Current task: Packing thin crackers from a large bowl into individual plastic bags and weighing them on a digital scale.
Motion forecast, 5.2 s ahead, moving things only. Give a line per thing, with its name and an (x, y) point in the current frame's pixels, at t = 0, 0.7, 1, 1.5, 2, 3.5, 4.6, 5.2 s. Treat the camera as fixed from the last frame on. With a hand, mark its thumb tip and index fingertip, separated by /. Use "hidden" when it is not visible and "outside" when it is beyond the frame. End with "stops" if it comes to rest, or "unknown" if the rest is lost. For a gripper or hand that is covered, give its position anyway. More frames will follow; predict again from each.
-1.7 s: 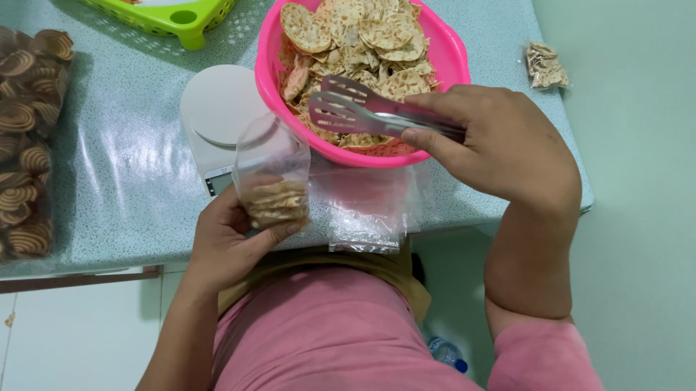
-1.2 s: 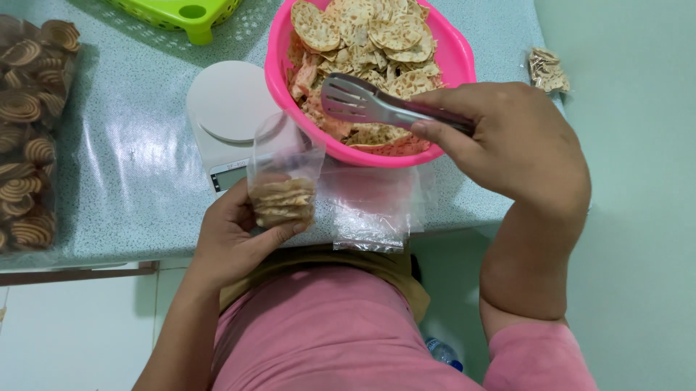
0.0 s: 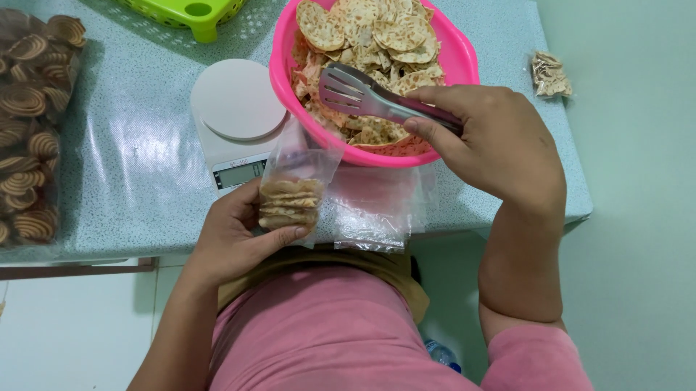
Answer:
metal slotted tongs: (391, 106) (397, 131) hidden hidden hidden (526, 147) (497, 136) (506, 129)
clear plastic bag of crackers: (293, 193) (293, 192) (292, 190) (292, 196) (292, 204) (231, 70) (235, 89) (235, 89)
small bunch of thin crackers: hidden hidden hidden (317, 109) (297, 196) hidden hidden hidden
left hand: (303, 231)/(298, 186) (302, 229)/(298, 186) (302, 229)/(297, 186) (302, 235)/(303, 182) (303, 243)/(301, 197) (258, 82)/(226, 67) (73, 15)/(83, 44) (202, 19)/(196, 61)
right hand: (412, 122)/(411, 98) (421, 140)/(415, 117) (452, 138)/(446, 109) (438, 182)/(443, 140) (430, 208)/(429, 165) (542, 154)/(506, 131) (530, 151)/(486, 131) (522, 149)/(488, 135)

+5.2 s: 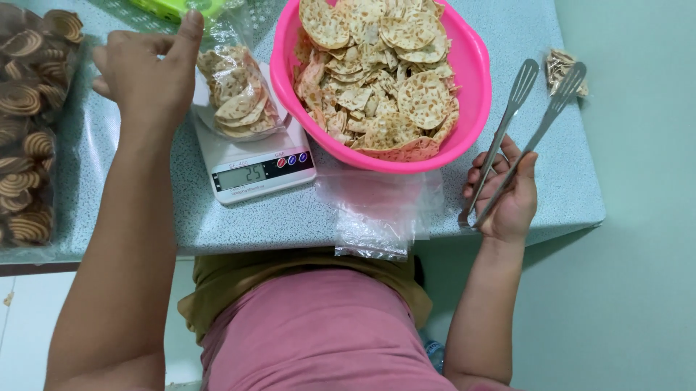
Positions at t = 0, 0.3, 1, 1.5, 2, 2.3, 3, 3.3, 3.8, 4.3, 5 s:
metal slotted tongs: (519, 141) (502, 153) (481, 162) (490, 167) stops
clear plastic bag of crackers: (235, 87) (221, 68) (237, 159) (261, 172) (386, 234) (390, 234) (379, 255) (374, 252) (396, 235) (396, 208) (579, 123)
left hand: (200, 14)/(195, 57) (164, 6)/(171, 24) (181, 125)/(175, 131) (219, 139)/(212, 141) (379, 231)/(372, 218) (375, 228)/(381, 219) (348, 238)/(347, 236) (334, 228)/(337, 228) (386, 285)/(343, 194) (387, 245)/(331, 174) (259, 201)/(221, 179)
right hand: (533, 155)/(498, 138) (500, 159)/(510, 150) (469, 169)/(496, 153) (468, 170)/(512, 146) (408, 230)/(399, 228) (451, 209)/(401, 222) (379, 330)/(435, 202) (346, 304)/(408, 198) (400, 258)/(470, 205) (391, 254)/(451, 181) (594, 121)/(624, 121)

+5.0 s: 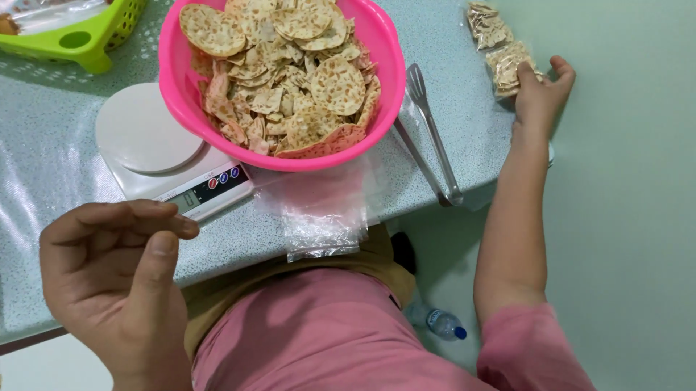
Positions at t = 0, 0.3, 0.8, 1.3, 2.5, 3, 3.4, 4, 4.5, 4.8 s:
clear plastic bag: hidden hidden (317, 210) (341, 226) (263, 265) (269, 268) (262, 272) (266, 269) (228, 257) (226, 252)
left hand: (166, 235)/(119, 222) (164, 233)/(115, 222) (268, 240)/(267, 241) (335, 355)/(350, 261) (270, 282)/(258, 281) (268, 278)/(251, 280) (274, 292)/(264, 260) (254, 289)/(248, 283) (123, 257)/(127, 254) (102, 234)/(89, 225)
right hand: (523, 64)/(552, 58) (526, 63)/(554, 64) (363, 189)/(378, 155) (386, 252)/(415, 264) (276, 274)/(281, 258) (283, 265)/(290, 254) (280, 269)/(283, 259) (293, 297)/(283, 285) (314, 267)/(298, 258) (331, 243)/(308, 231)

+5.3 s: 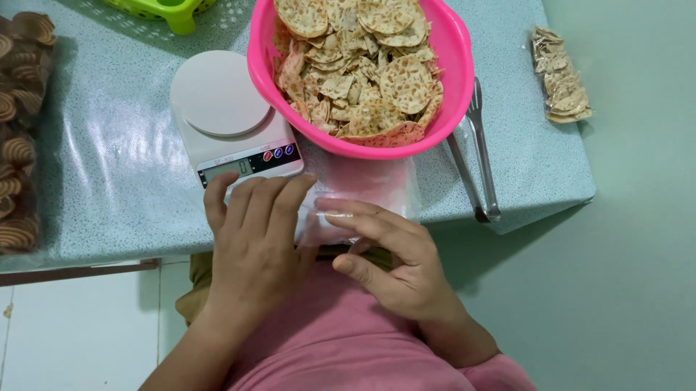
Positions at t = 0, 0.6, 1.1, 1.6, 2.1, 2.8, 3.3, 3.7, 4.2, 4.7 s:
metal slotted tongs: (471, 151) (471, 151) (471, 151) (536, 129) (418, 106) (357, 85) (393, 67) (359, 156) (380, 101) (392, 71)
clear plastic bag: (308, 220) (311, 212) (286, 205) (267, 201) (266, 199) (255, 199) (249, 175) (267, 170) (267, 167) (257, 162)
thin round cracker: hidden hidden hidden hidden hidden hidden (299, 31) (260, 147) hidden hidden
left hand: (314, 208)/(309, 177) (301, 213)/(297, 174) (293, 217)/(277, 175) (272, 211)/(249, 168) (264, 212)/(246, 168) (255, 213)/(235, 168) (264, 195)/(226, 148) (290, 193)/(247, 148) (283, 200)/(249, 153) (279, 186)/(240, 144)
right hand: (335, 262)/(327, 219) (330, 248)/(330, 222) (460, 168)/(518, 138) (524, 166)/(552, 132) (430, 140)/(445, 96) (394, 103)/(391, 76) (431, 92)/(438, 60) (428, 177)/(438, 136) (416, 129)/(424, 82) (421, 90)/(421, 62)

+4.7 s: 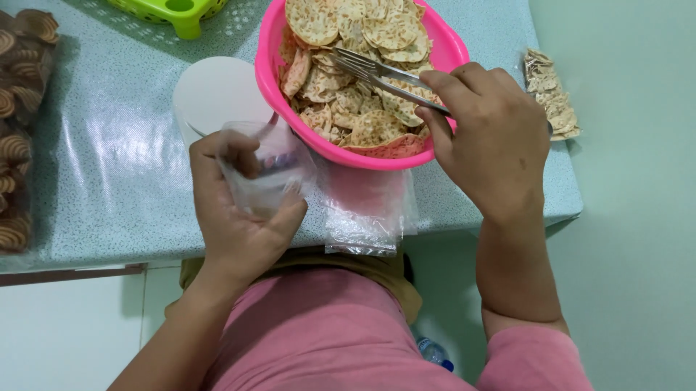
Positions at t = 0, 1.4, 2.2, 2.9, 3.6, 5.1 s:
metal slotted tongs: (408, 87) (460, 89) (486, 77) (458, 76) (416, 169) (382, 96)
clear plastic bag: (266, 168) (277, 155) (285, 172) (279, 166) (288, 175) (284, 182)
thin round cracker: hidden hidden hidden (370, 48) (286, 181) (280, 198)
left hand: (286, 192)/(251, 150) (314, 183)/(241, 132) (311, 190)/(246, 142) (312, 189)/(237, 147) (318, 199)/(251, 149) (314, 199)/(256, 176)
right hand: (425, 104)/(427, 78) (466, 123)/(493, 86) (487, 108)/(510, 65) (468, 100)/(473, 73) (450, 196)/(457, 154) (396, 112)/(393, 82)

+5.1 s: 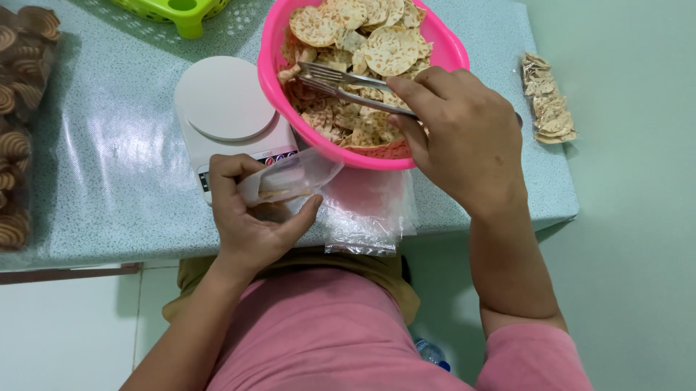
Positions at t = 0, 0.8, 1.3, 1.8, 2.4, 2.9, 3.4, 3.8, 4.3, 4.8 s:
metal slotted tongs: (383, 96) (441, 93) (465, 144) (410, 173) (436, 164) (404, 201) (430, 181) (336, 199) (336, 196) (392, 143)
clear plastic bag: (285, 179) (286, 180) (288, 184) (288, 187) (301, 188) (315, 208) (301, 178) (300, 179) stops
pair of thin round crackers: hidden (331, 75) (322, 146) (283, 192) (285, 193) (306, 213) hidden hidden hidden (279, 178)
left hand: (314, 197)/(257, 173) (316, 194)/(258, 164) (323, 199)/(263, 156) (326, 202)/(267, 156) (328, 204)/(270, 164) (346, 225)/(327, 174) (318, 191)/(302, 169) (319, 195)/(318, 172) (326, 218)/(316, 183) (272, 180)/(269, 151)
right hand: (396, 112)/(394, 82) (452, 123)/(469, 85) (477, 173)/(500, 128) (432, 200)/(428, 155) (461, 193)/(468, 152) (429, 225)/(420, 164) (456, 208)/(449, 160) (394, 218)/(351, 167) (357, 179)/(352, 167) (378, 191)/(388, 176)

